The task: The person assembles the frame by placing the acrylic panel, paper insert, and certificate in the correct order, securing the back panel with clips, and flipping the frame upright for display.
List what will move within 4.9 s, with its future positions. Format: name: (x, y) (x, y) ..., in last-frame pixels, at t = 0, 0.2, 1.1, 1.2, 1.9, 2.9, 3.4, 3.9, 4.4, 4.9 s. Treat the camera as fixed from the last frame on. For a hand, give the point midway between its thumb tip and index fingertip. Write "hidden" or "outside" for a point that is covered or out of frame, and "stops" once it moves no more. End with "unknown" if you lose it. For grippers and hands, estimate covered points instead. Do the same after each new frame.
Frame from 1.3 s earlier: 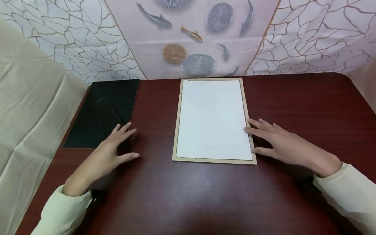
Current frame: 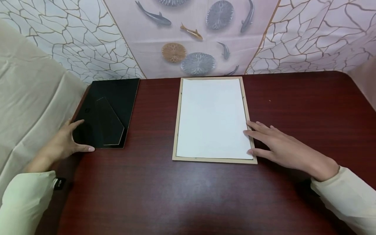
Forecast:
black back panel with stand: (105, 113) (106, 113) (104, 113) (103, 113) (105, 114) (107, 118) (131, 122) (167, 127) (193, 127) (199, 123)
left hand: (93, 133) (93, 132) (95, 130) (94, 130) (93, 134) (93, 142) (114, 147) (145, 146) (167, 142) (176, 140)

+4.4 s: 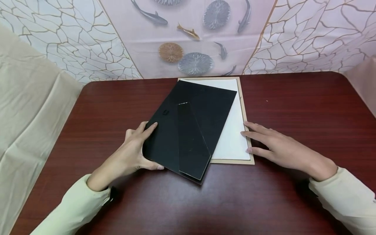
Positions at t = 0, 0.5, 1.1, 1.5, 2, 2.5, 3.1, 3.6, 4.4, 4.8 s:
black back panel with stand: (190, 127) (196, 124) (204, 120) (211, 117) stops
left hand: (164, 143) (173, 141) (185, 141) (190, 140) (191, 140) (191, 140) (190, 142) (188, 143) (183, 144) (178, 144)
right hand: (247, 143) (247, 143) (247, 140) (252, 138) (252, 142) (250, 142) (249, 143) (249, 144) stops

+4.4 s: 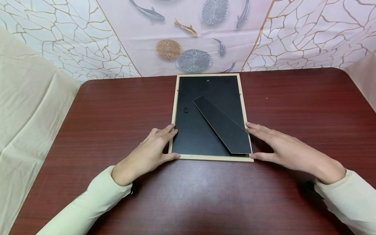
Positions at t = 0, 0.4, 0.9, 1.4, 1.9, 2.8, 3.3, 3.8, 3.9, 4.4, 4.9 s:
right hand: (251, 142) (250, 144) (249, 147) (248, 148) (250, 149) (246, 106) (243, 101) stops

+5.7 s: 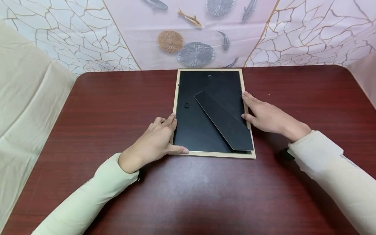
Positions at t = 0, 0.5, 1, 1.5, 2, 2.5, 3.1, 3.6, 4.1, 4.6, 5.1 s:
left hand: (186, 136) (190, 136) (190, 137) (188, 134) (179, 124) (181, 121) (181, 122) (182, 120) (182, 119) (182, 112) (182, 101)

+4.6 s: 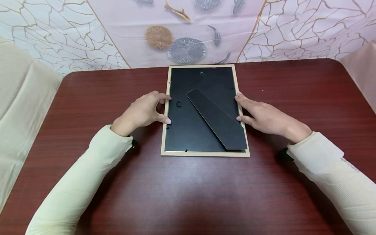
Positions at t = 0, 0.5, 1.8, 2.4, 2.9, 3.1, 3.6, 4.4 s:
left hand: (175, 111) (174, 99) (175, 99) (175, 99) (172, 106) (170, 118) (186, 139) (182, 141)

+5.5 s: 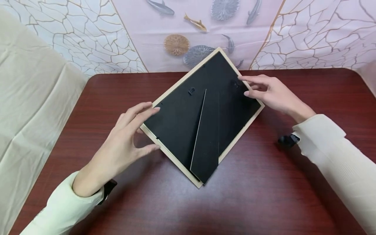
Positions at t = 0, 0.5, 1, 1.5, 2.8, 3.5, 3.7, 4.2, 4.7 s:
black back panel with stand: (203, 114) (200, 91) (204, 78) (209, 78) (214, 82) (214, 87) stops
light wooden picture frame: (203, 114) (200, 90) (204, 78) (209, 76) (214, 79) (214, 83) stops
left hand: (162, 128) (158, 104) (157, 89) (160, 83) (154, 80) (160, 88) (161, 90) (168, 88) (170, 83)
right hand: (244, 86) (252, 79) (254, 78) (227, 91) (213, 114) (213, 121) (222, 113) (300, 68) (299, 87)

